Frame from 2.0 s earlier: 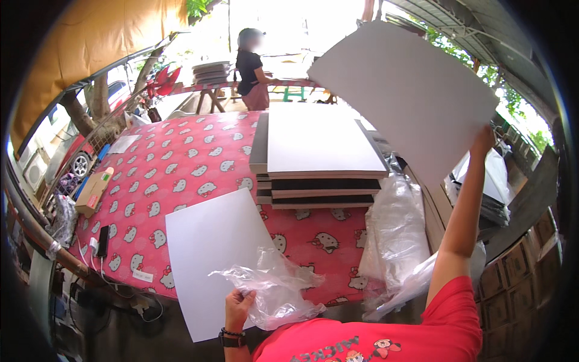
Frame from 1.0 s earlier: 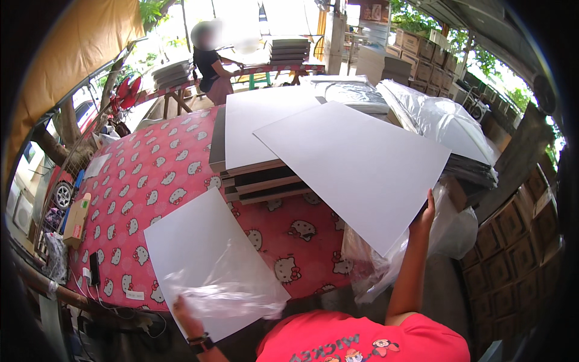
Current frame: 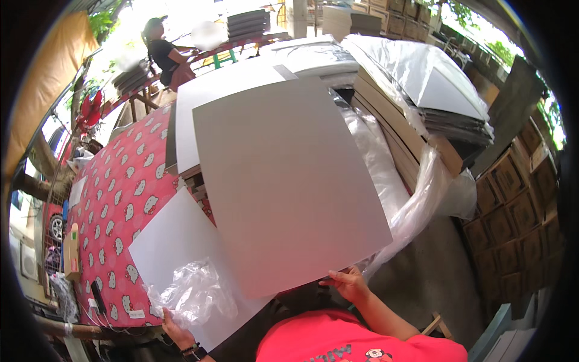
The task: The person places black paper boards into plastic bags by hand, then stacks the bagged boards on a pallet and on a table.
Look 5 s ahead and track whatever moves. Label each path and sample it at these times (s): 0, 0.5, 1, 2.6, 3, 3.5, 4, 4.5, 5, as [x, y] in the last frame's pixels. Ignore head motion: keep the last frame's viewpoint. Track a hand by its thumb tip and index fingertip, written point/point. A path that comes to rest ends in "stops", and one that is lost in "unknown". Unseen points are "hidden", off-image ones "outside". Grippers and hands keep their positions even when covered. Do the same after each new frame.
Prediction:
white and black paper board: [288, 186] [293, 193] [288, 212] [308, 57] [227, 115] [217, 125] stops
clear plastic bag: [192, 294] [189, 277] [210, 252] [168, 307] [179, 344] [194, 328] [212, 337] [197, 317] [210, 301]
left hand: [163, 310]/[171, 314] [181, 284]/[187, 283] [216, 252]/[217, 246] [150, 346]/[142, 343] outside [174, 342]/[164, 334] [185, 349]/[170, 342] [153, 319]/[161, 313] [155, 301]/[165, 296]
right hand: [333, 271]/[329, 263] [320, 294]/[310, 290] [347, 193]/[349, 183] [272, 40]/[271, 23] [179, 134]/[195, 125] [166, 307]/[157, 305] [166, 305]/[163, 307] [175, 281]/[181, 280] [196, 262]/[195, 251]

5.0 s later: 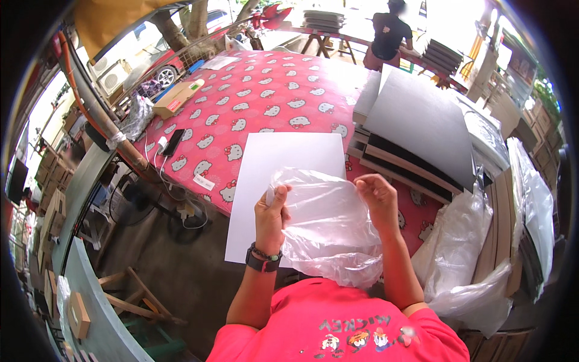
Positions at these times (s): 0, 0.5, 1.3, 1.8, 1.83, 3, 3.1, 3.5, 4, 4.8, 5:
clear plastic bag: [327, 226] [299, 201] [287, 236] [299, 231] [297, 233] [352, 244] [319, 232] [357, 231] [290, 153] [289, 148] [285, 144]
left hand: [280, 187]/[287, 191] [203, 197]/[206, 195] [316, 239]/[315, 231] [307, 213]/[308, 225] [304, 212]/[308, 224] [231, 234]/[255, 246] [196, 217]/[217, 214] [220, 230]/[241, 230] [233, 157]/[231, 151] [247, 143]/[248, 140] [240, 144]/[239, 143]
right hand: [350, 190]/[353, 183] [364, 204]/[372, 186] [322, 228]/[323, 222] [334, 217]/[334, 217] [334, 215]/[334, 216] [435, 216]/[427, 207] [407, 229]/[402, 222] [380, 250]/[365, 242] [336, 144]/[336, 141] [332, 135]/[339, 135] [330, 123]/[332, 128]

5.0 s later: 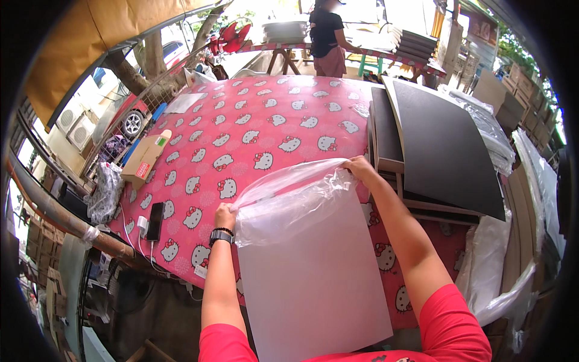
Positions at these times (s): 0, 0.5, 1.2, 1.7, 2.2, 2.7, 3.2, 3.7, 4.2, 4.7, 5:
white and black paper board: [309, 267] [306, 266] [303, 276] [308, 278] [319, 267] [364, 285] hidden [557, 181] [538, 203] [533, 193] [541, 208]
clear plastic bag: [291, 201] [285, 192] [290, 219] [291, 230] [315, 262] [359, 282] [556, 158] [553, 176] [537, 201] [534, 195] [541, 209]
stack of bagged black boards: [541, 190] [541, 190] [541, 190] [541, 190] [541, 190] [541, 190] [541, 190] [541, 190] [541, 190] [541, 190] [539, 221]
left hand: [236, 208]/[234, 206] [220, 226]/[228, 223] [242, 266]/[238, 268] [236, 282]/[236, 288] [253, 341]/[253, 333] [293, 359]/[289, 346] [537, 259]/[530, 220] [544, 179]/[543, 173] [531, 193]/[526, 175] [535, 208]/[523, 209] [547, 219]/[538, 219]
right hand: [341, 165]/[343, 170] [368, 197]/[360, 194] [347, 239]/[355, 218] [364, 232]/[364, 225] [398, 310]/[398, 301] [375, 326]/[373, 319] unknown

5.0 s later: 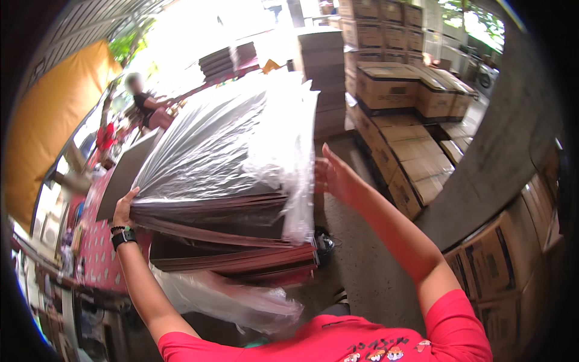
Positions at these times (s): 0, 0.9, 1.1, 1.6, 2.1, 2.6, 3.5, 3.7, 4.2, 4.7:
white and black paper board: [226, 149] [276, 166] [289, 150] [286, 128] [307, 84] [362, 94] [386, 105] [383, 101] [385, 94] [388, 94]
clear plastic bag: [232, 149] [276, 165] [288, 150] [285, 127] [307, 86] [363, 95] [386, 106] [383, 103] [385, 96] [388, 96]
stack of bagged black boards: [226, 167] [285, 161] [302, 138] [297, 109] [318, 71] [363, 75] [386, 88] [384, 83] [384, 76] [386, 72]
left hand: [133, 189]/[138, 194] [177, 165]/[187, 171] [182, 173]/[191, 182] [211, 160]/[212, 168] [303, 80]/[287, 78] [334, 82]/[331, 79] [368, 85]/[362, 83] [358, 75]/[356, 77] [361, 80]/[361, 77] [362, 74]/[363, 74]
right hand: [324, 149]/[305, 164] [318, 122]/[310, 128] [312, 123]/[305, 128] [310, 137]/[301, 142] [356, 116]/[353, 114] [403, 88]/[405, 82] [422, 80]/[414, 80] [416, 74]/[412, 76] [402, 52]/[407, 46] [376, 58]/[378, 55]

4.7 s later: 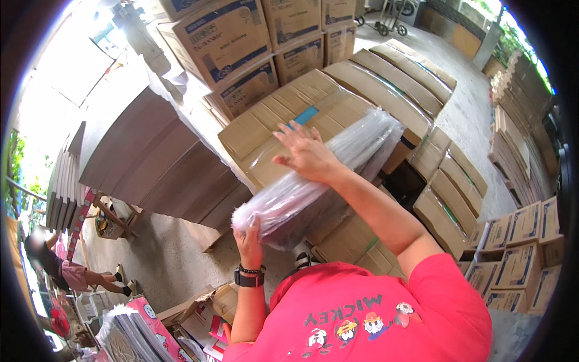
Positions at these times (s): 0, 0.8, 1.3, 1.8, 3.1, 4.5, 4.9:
white and black paper board: [326, 195] [322, 203] [345, 212] [319, 253] [100, 262] [255, 130] [323, 185]
clear plastic bag: [326, 193] [322, 203] [347, 208] [319, 253] [101, 256] [258, 128] [323, 181]
stack of bagged black boards: [318, 181] [310, 184] [305, 186] [307, 192] [315, 189] [367, 216] [328, 187]
left hand: [255, 219]/[256, 210] [257, 213]/[255, 203] [290, 256]/[260, 214] [261, 282]/[262, 278] outside/[76, 355] [169, 226]/[155, 211] [267, 225]/[260, 216]
right hand: [277, 153]/[279, 126] [311, 229]/[297, 221] [316, 240]/[317, 240] [323, 201]/[311, 182] [321, 216]/[309, 190] [355, 226]/[351, 206] [356, 205]/[350, 188]

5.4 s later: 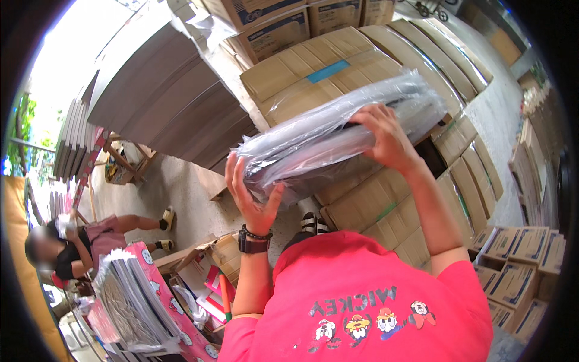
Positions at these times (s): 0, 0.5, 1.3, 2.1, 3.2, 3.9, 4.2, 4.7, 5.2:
stack of bagged black boards: [337, 136] [330, 144] [324, 149] [311, 149] [343, 138] [351, 166] [346, 178] [344, 166] [343, 176]
left hand: [280, 186]/[245, 168] [295, 199]/[266, 180] [291, 215]/[291, 207] [294, 199]/[293, 191] [267, 201]/[264, 190] [275, 219]/[276, 208] [264, 217]/[257, 213] [270, 206]/[265, 200] [278, 212]/[276, 208]
right hand: [360, 145]/[357, 126] [348, 174]/[350, 172] [331, 161]/[333, 155] [369, 143]/[373, 128] [430, 100]/[432, 85] [434, 144]/[423, 123] [443, 173]/[423, 146] [392, 153]/[395, 135] [386, 159]/[380, 154]

